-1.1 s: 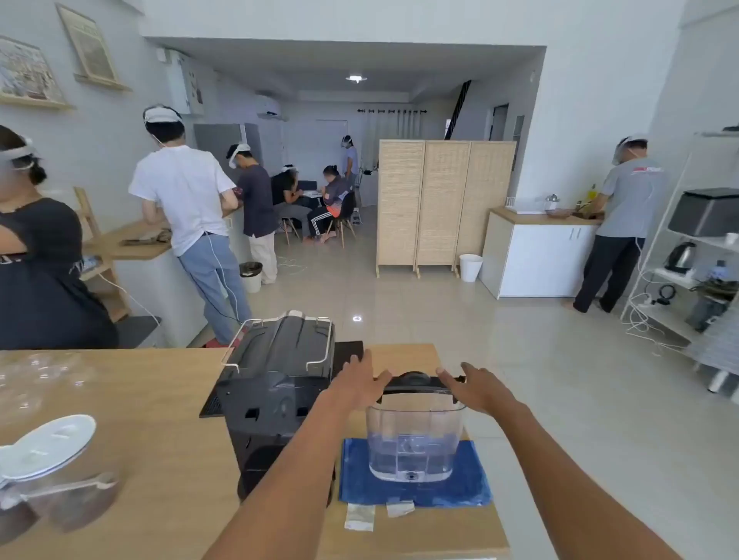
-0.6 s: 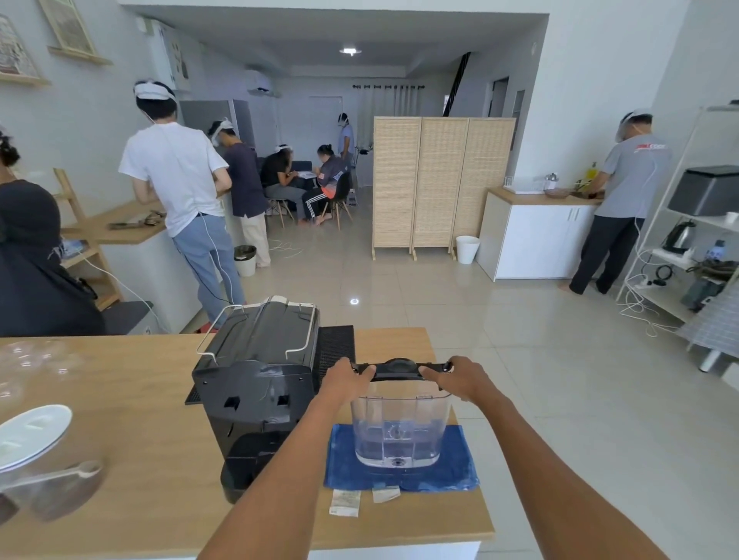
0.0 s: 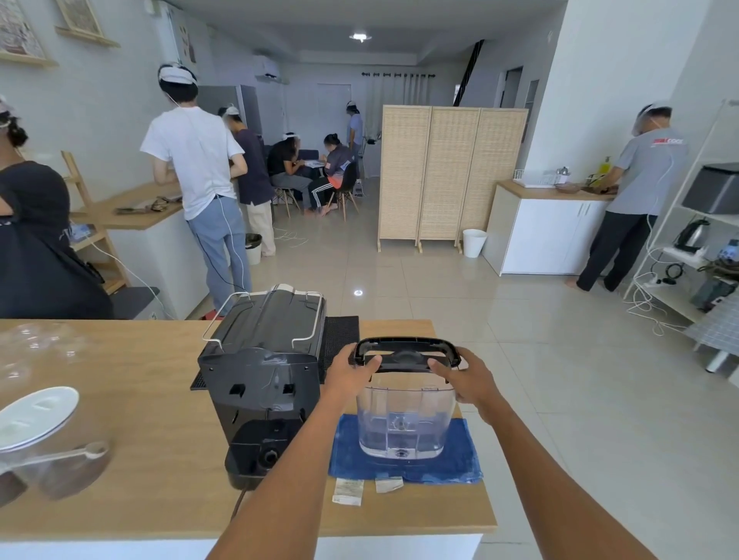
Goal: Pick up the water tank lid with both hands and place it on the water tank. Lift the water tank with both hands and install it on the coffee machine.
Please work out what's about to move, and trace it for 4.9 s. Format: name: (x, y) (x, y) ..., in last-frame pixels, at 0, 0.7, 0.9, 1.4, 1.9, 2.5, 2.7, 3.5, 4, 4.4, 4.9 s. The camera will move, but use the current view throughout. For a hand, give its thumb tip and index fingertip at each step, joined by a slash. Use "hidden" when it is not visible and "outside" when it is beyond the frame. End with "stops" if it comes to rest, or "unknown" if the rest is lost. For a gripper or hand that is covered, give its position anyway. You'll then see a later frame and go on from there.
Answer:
black water tank lid: (404, 357) (407, 360) (406, 360) (406, 360) (408, 371) (406, 374) (408, 372) (404, 369) (340, 371) (258, 365) (242, 364)
clear plastic water tank: (403, 417) (403, 417) (403, 417) (403, 417) (403, 417) (404, 421) (406, 420) (402, 418) (346, 430) (270, 426) (251, 421)
left hand: (380, 357)/(361, 345) (381, 364)/(371, 346) (373, 349)/(369, 344) (368, 345)/(367, 346) (389, 374)/(380, 348) (388, 412)/(380, 352) (385, 415)/(378, 354) (380, 410)/(368, 350) (315, 424)/(284, 353) (242, 416)/(202, 345) (226, 407)/(185, 340)
right hand: (429, 359)/(443, 352) (437, 363)/(450, 350) (444, 355)/(446, 350) (444, 342)/(446, 334) (426, 380)/(441, 349) (418, 419)/(436, 358) (424, 414)/(442, 359) (420, 410)/(434, 350) (370, 425)/(383, 350) (289, 419)/(305, 337) (266, 411)/(299, 335)

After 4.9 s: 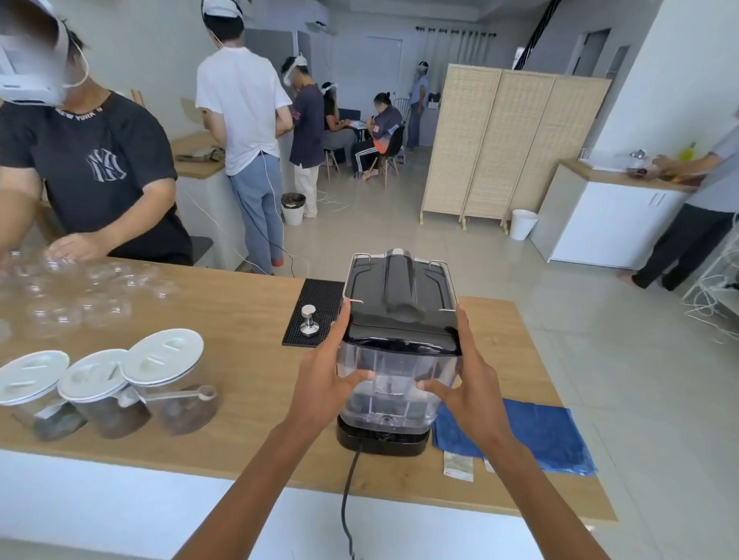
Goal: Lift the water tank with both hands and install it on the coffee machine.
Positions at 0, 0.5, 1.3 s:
left hand: (377, 371)/(344, 297) (370, 377)/(346, 312) (361, 380)/(329, 322)
right hand: (416, 379)/(463, 306) (410, 386)/(458, 319) (414, 391)/(475, 338)

